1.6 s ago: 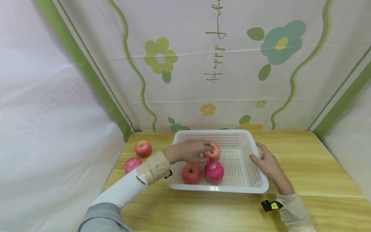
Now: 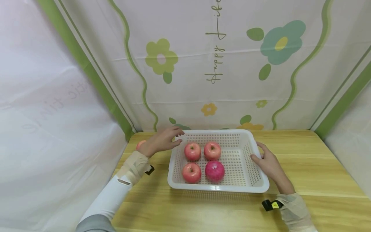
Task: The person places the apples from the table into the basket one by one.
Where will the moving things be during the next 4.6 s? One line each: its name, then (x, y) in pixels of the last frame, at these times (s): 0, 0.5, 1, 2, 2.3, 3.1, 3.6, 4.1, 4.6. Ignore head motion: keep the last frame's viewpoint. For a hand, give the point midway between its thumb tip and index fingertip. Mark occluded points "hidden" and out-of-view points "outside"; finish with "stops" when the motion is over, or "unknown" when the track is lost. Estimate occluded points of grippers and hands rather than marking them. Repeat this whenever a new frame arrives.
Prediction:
left hand: (182, 139) (176, 137) (171, 136) (158, 136) (155, 137) (149, 141) (147, 143) stops

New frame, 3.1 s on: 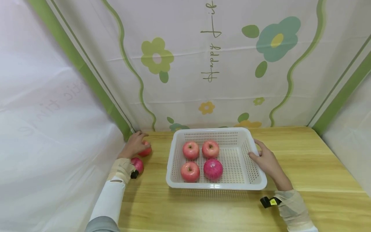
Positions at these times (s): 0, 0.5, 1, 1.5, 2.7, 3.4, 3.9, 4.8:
light red apple: (144, 149) (144, 148) (144, 149) (144, 149) (141, 148) (143, 144) (145, 142) (153, 138)
left hand: (147, 141) (145, 143) (146, 146) (146, 146) (144, 145) (145, 142) (148, 140) (157, 137)

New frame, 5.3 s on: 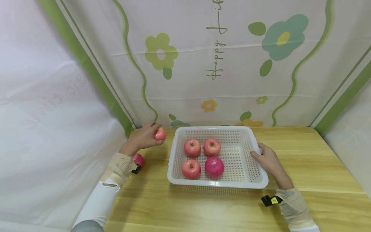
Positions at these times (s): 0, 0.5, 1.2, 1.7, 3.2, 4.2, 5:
light red apple: (159, 135) (163, 135) (167, 134) (171, 133) (184, 132) (191, 131) (197, 132)
left hand: (162, 134) (166, 134) (171, 133) (175, 132) (189, 132) (196, 131) (201, 132)

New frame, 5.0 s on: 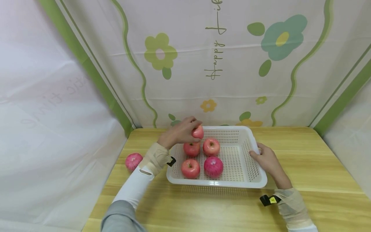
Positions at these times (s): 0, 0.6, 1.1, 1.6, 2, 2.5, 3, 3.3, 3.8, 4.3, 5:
light red apple: (197, 132) (202, 133) (205, 135) (210, 136) (213, 137) (218, 138) (223, 140) (226, 141) (230, 142) (232, 142) (236, 144)
left hand: (201, 132) (206, 134) (210, 136) (214, 138) (217, 138) (222, 138) (228, 140) (231, 142) (235, 142) (237, 142) (241, 145)

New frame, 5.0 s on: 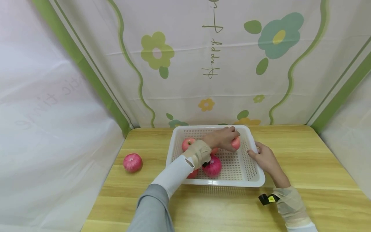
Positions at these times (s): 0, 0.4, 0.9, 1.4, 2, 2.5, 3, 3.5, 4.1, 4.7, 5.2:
left hand: (239, 144) (238, 146) (238, 149) (238, 151) (237, 151) (240, 150) (238, 147) (234, 143) (225, 141) (220, 142) (214, 143)

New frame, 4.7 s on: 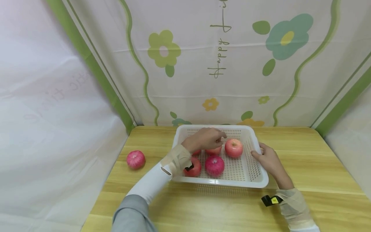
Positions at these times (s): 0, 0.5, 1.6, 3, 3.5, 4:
left hand: (224, 142) (218, 143) (198, 140) (167, 141) (152, 144) (140, 148)

